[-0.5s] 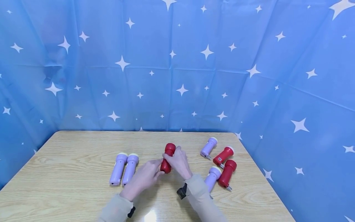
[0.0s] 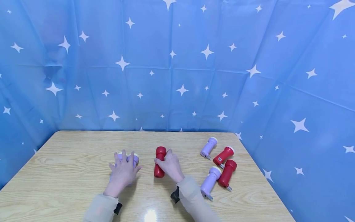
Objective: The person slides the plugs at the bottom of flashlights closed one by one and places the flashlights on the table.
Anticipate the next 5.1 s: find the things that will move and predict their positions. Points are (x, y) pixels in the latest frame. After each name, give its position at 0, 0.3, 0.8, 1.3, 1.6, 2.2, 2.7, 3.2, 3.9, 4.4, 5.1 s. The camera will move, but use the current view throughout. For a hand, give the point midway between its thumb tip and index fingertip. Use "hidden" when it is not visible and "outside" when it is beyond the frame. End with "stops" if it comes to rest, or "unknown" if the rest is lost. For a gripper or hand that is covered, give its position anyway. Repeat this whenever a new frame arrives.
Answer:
red flashlight: (160, 162) (150, 166) (143, 169) stops
purple flashlight: (210, 182) (210, 182) (210, 182) (210, 182) (210, 182) (210, 182) (209, 182) (209, 179) (203, 174) (195, 170) (179, 167)
right hand: (164, 159) (155, 162) (148, 163) (147, 164) (152, 162) (201, 165) (215, 179) (213, 177) (206, 172) (198, 168) (182, 164)

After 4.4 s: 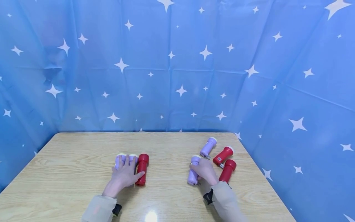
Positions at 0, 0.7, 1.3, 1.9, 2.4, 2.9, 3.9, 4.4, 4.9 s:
purple flashlight: (194, 170) (178, 167) (172, 164) (171, 162) stops
left hand: (143, 165) (161, 165) (174, 171) (175, 170) (172, 170) stops
right hand: (197, 168) (182, 164) (176, 161) (176, 159) stops

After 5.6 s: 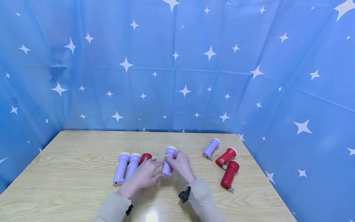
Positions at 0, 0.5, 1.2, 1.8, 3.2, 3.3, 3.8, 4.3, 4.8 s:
purple flashlight: (169, 162) (165, 163) (156, 168) stops
left hand: (168, 168) (148, 162) (147, 164) (148, 163) (158, 169) unknown
right hand: (173, 159) (168, 161) (161, 163) (163, 165) (217, 147) (217, 147) (217, 146) (216, 146) (211, 148)

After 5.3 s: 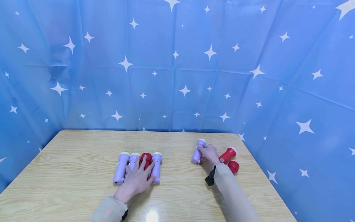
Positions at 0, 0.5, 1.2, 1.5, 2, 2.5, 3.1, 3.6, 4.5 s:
purple flashlight: (199, 151) (194, 152) (186, 154) (181, 155) (176, 156) (175, 156) stops
left hand: (159, 170) (159, 170) (168, 168) (172, 167) (176, 167) (176, 166) (174, 167) stops
right hand: (204, 150) (199, 152) (192, 154) (187, 153) (182, 154) (181, 154) stops

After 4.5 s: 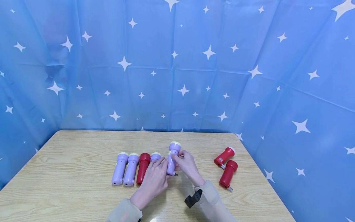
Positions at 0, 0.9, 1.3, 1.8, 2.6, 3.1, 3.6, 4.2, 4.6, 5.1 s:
purple flashlight: (173, 158) (173, 158) (173, 159) (173, 160) (169, 165) (165, 168) stops
left hand: (173, 168) (172, 168) (172, 168) (171, 169) (170, 172) (169, 173) (170, 175) stops
right hand: (178, 156) (178, 157) (178, 157) (179, 158) (175, 163) (170, 167) (171, 169) (211, 157) (232, 169) (232, 171)

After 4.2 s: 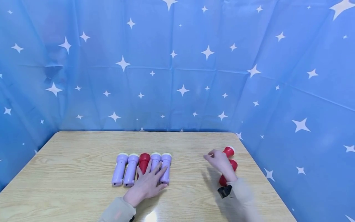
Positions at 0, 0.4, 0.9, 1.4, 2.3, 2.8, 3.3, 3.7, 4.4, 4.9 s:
red flashlight: (228, 173) (228, 173) (228, 173) (225, 169) (196, 159) (185, 159) (182, 159) stops
right hand: (211, 157) (232, 168) (232, 171) (229, 166) (201, 155) (190, 155) (187, 155) stops

